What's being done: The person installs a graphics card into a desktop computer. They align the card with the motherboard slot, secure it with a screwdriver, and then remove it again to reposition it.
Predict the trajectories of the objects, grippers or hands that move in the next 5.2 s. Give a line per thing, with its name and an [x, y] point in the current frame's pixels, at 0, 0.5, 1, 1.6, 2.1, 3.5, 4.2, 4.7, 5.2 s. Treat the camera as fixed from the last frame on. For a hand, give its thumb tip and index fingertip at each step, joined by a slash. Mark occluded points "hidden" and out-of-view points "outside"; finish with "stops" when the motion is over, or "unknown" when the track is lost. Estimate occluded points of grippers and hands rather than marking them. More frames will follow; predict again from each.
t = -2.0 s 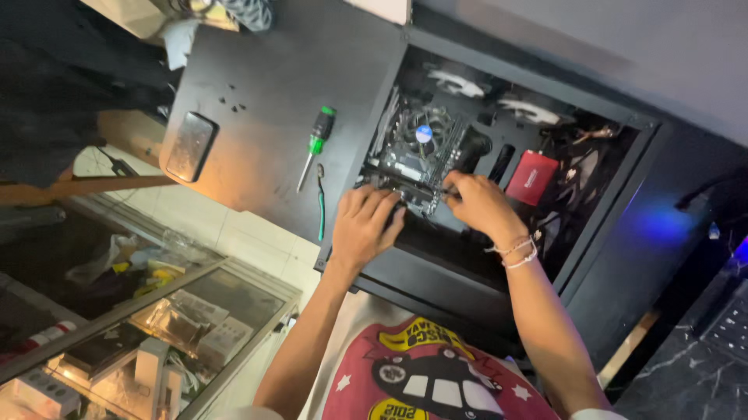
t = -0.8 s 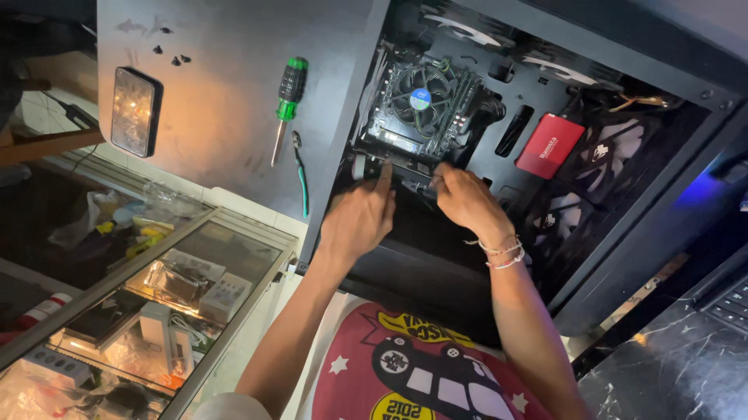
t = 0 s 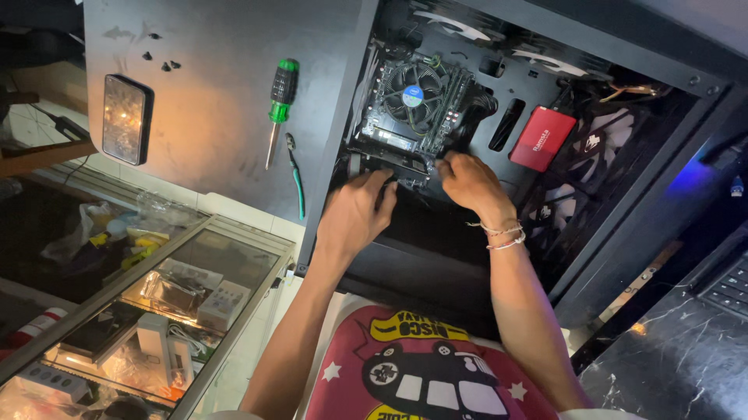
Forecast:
graphics card: [395, 160] [394, 162] [391, 162] [370, 146] stops
left hand: [394, 187]/[394, 174] [391, 185]/[392, 179] [391, 188]/[393, 181] [443, 167]/[450, 143] [424, 158]/[452, 69] [418, 144]/[455, 64] [423, 136]/[454, 68] [424, 133]/[452, 68] [419, 141]/[452, 69]
right hand: [438, 166]/[442, 171] [439, 175]/[444, 176] [434, 174]/[445, 187] [467, 108]/[486, 97] [461, 96]/[478, 92] [455, 90]/[471, 108] [459, 96]/[471, 110] [454, 90]/[473, 112] [452, 95]/[467, 112]

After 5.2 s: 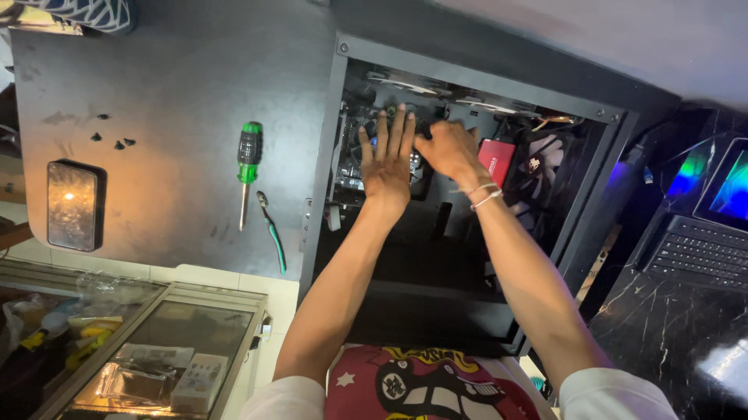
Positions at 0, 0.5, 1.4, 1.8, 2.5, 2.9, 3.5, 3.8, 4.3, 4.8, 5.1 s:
left hand: [389, 182]/[410, 116] [389, 185]/[410, 116] [448, 176]/[451, 151] [407, 183]/[407, 154] [391, 171]/[364, 157] [396, 173]/[371, 160] [395, 173]/[378, 170] [397, 172]/[374, 164] [418, 189]/[415, 184] [398, 264]/[421, 247] [375, 284]/[404, 263]
right hand: [413, 138]/[427, 149] [438, 145]/[441, 156] [475, 153]/[453, 152] [429, 146]/[431, 126] [362, 135]/[367, 113] [362, 125]/[373, 109] [367, 127]/[376, 124] [354, 136]/[366, 128] [438, 197]/[443, 188] [423, 247]/[426, 221] [411, 268]/[414, 244]

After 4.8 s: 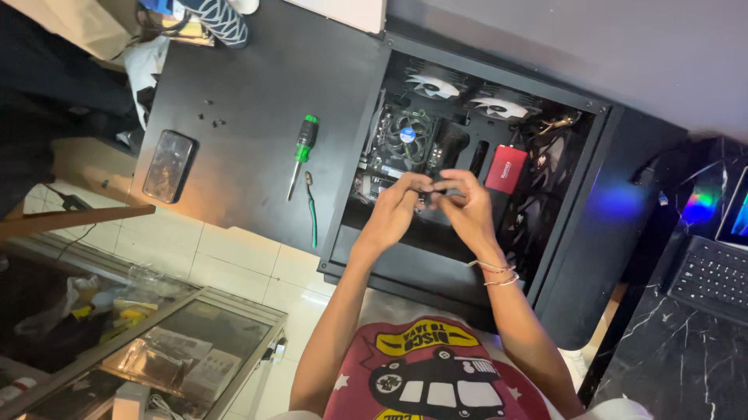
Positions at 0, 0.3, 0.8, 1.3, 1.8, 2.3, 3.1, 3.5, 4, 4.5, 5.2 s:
green and black screwdriver: [302, 154] [302, 154] [302, 154] [302, 154] [302, 154] [314, 161] [301, 157] [306, 159] [305, 136] [401, 156] [351, 142]
green-handled cutting pliers: [312, 209] [312, 209] [312, 209] [312, 209] [312, 209] [312, 209] [278, 180] [269, 181] stops
left hand: [410, 192]/[431, 185] [390, 198]/[414, 186] [296, 195]/[301, 187] [283, 202]/[285, 191] [301, 194]/[286, 181] [302, 196]/[298, 189] [272, 175]/[273, 165] [267, 181]/[270, 179] [260, 150]/[276, 161] [310, 155]/[323, 160] [333, 185]/[333, 164]
right hand: [434, 198]/[438, 177] [422, 207]/[426, 187] [306, 188]/[307, 186] [275, 184]/[276, 174] [294, 187]/[293, 174] [303, 188]/[294, 174] [276, 158]/[285, 147] [280, 151]/[290, 152] [269, 139]/[297, 97] [405, 130]/[405, 132] [305, 126]/[317, 145]

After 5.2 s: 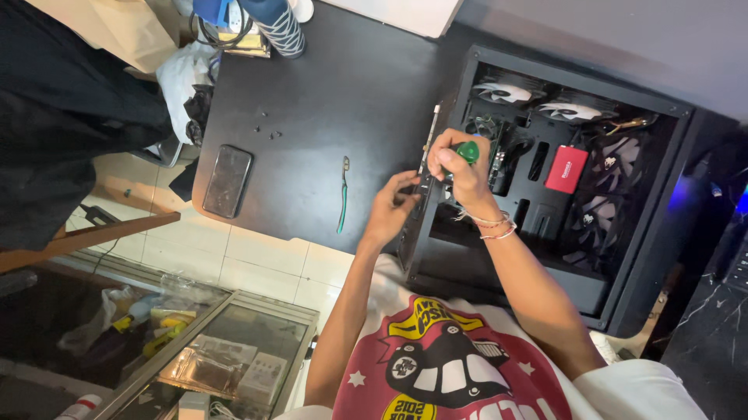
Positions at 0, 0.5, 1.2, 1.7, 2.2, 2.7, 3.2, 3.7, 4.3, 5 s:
green and black screwdriver: [459, 160] [449, 164] [377, 156] [327, 149] [354, 167] [355, 167] [354, 168] [346, 156] [350, 159] [361, 163]
left hand: [417, 196]/[415, 175] [415, 200]/[416, 177] [362, 165]/[365, 132] [296, 135]/[293, 125] [327, 146]/[331, 144] [330, 147]/[334, 145] [328, 151]/[334, 148] [326, 142]/[334, 141] [332, 145]/[339, 143] [335, 147]/[340, 144]
right hand: [435, 151]/[434, 166] [431, 157]/[431, 168] [361, 180]/[374, 141] [392, 150]/[396, 126] [447, 200]/[443, 195] [441, 204]/[450, 201] [445, 207]/[443, 221] [449, 211]/[448, 229] [446, 209]/[445, 228] [439, 203]/[445, 226]

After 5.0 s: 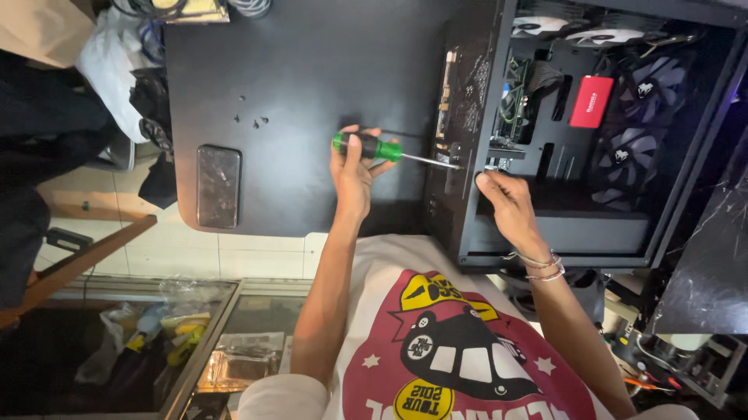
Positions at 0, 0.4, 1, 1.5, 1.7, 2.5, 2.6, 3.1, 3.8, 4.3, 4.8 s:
left hand: [352, 135]/[353, 128] [349, 133]/[352, 125] [352, 136]/[354, 127] [352, 138]/[354, 131] [348, 139]/[350, 130] [345, 137]/[347, 128] [350, 138]/[352, 129] [356, 143]/[358, 125] [362, 159]/[358, 124] [358, 143]/[358, 139] [362, 143]/[361, 146]

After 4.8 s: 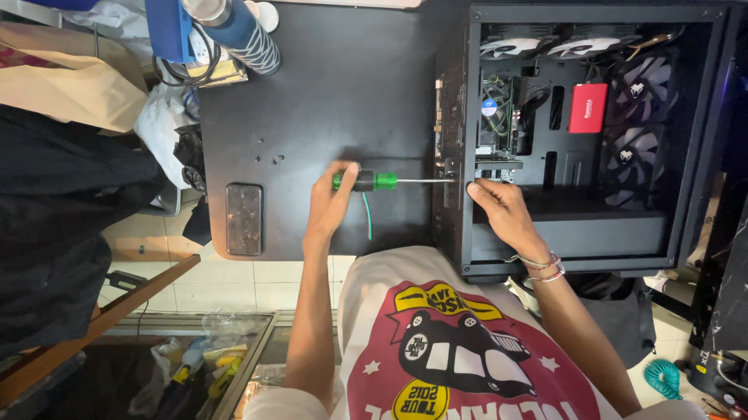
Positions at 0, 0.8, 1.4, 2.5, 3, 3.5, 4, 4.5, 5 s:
left hand: [356, 166]/[358, 169] [353, 174]/[357, 185] [351, 165]/[346, 154] [357, 182]/[352, 140] [355, 171]/[359, 159] [349, 157]/[355, 140] [351, 156]/[359, 156] [357, 153]/[364, 152] [357, 150]/[360, 159]
right hand: [472, 186]/[485, 210] [475, 187]/[471, 199] [476, 189]/[471, 198] [476, 189]/[473, 199] [478, 192]/[475, 201] [475, 188]/[469, 193] stops

